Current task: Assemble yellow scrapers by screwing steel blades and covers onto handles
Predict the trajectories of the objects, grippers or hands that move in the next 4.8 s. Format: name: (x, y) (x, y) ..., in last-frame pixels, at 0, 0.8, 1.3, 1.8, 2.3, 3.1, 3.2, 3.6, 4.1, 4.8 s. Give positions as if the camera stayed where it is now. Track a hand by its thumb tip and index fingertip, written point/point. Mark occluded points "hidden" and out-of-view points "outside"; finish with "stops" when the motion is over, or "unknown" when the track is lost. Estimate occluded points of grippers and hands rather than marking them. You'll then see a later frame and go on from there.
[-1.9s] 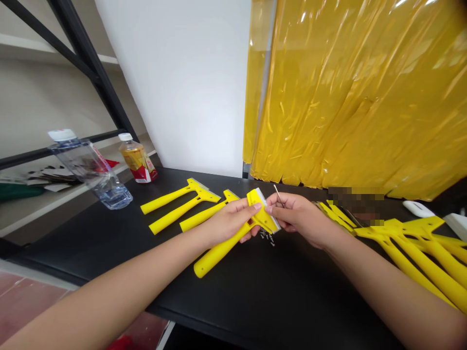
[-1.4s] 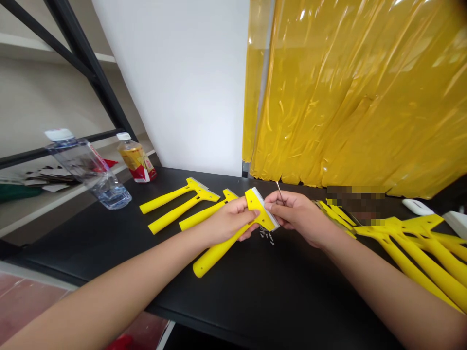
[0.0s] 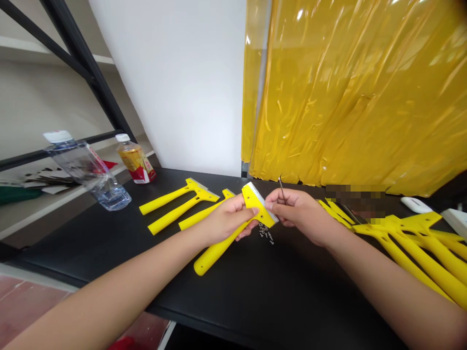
yellow scraper with steel blade: (240, 227) (239, 225) (238, 225) (238, 225) (236, 223) (236, 211) (235, 216) (234, 217) (234, 215) (230, 215)
small screwdriver: (283, 193) (284, 195) (283, 195) (282, 194) (281, 196) (287, 196) (286, 194) (281, 192) (284, 193) (275, 219)
left hand: (262, 210)/(256, 214) (261, 208)/(255, 212) (260, 208)/(254, 214) (260, 209)/(254, 213) (259, 205)/(252, 210) (256, 195)/(248, 183) (259, 196)/(256, 196) (256, 195)/(254, 206) (259, 199)/(251, 210) (251, 192)/(245, 205)
right hand: (265, 205)/(268, 209) (266, 205)/(267, 208) (264, 204)/(267, 208) (264, 204)/(267, 209) (264, 201)/(268, 205) (267, 196)/(273, 205) (267, 196)/(272, 205) (269, 193)/(266, 201) (272, 192)/(268, 198) (272, 224)/(273, 226)

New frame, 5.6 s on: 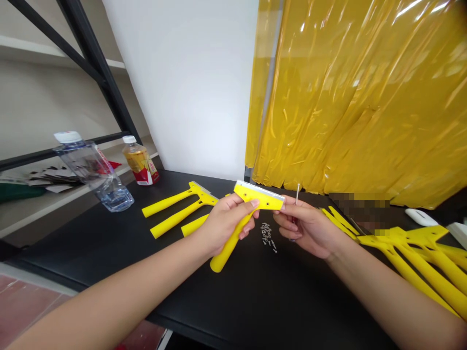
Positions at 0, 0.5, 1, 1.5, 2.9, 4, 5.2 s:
yellow scraper with steel blade: (240, 223) (239, 222) (240, 222) (232, 215) (232, 218) (231, 218) (233, 231)
small screwdriver: (296, 206) (295, 208) (294, 208) (295, 206) (287, 206) (290, 205) (285, 207)
small metal screw: hidden hidden hidden hidden (269, 225) (275, 222) (259, 209)
left hand: (260, 200)/(256, 213) (259, 199)/(254, 210) (260, 201)/(254, 215) (249, 190)/(245, 206) (250, 191)/(245, 203) (249, 191)/(245, 204) (258, 207)/(249, 219)
right hand: (278, 208)/(280, 210) (279, 202)/(277, 211) (282, 202)/(275, 211) (284, 194)/(274, 190) (281, 194)/(288, 205) (283, 197)/(289, 206) (283, 208)/(286, 200)

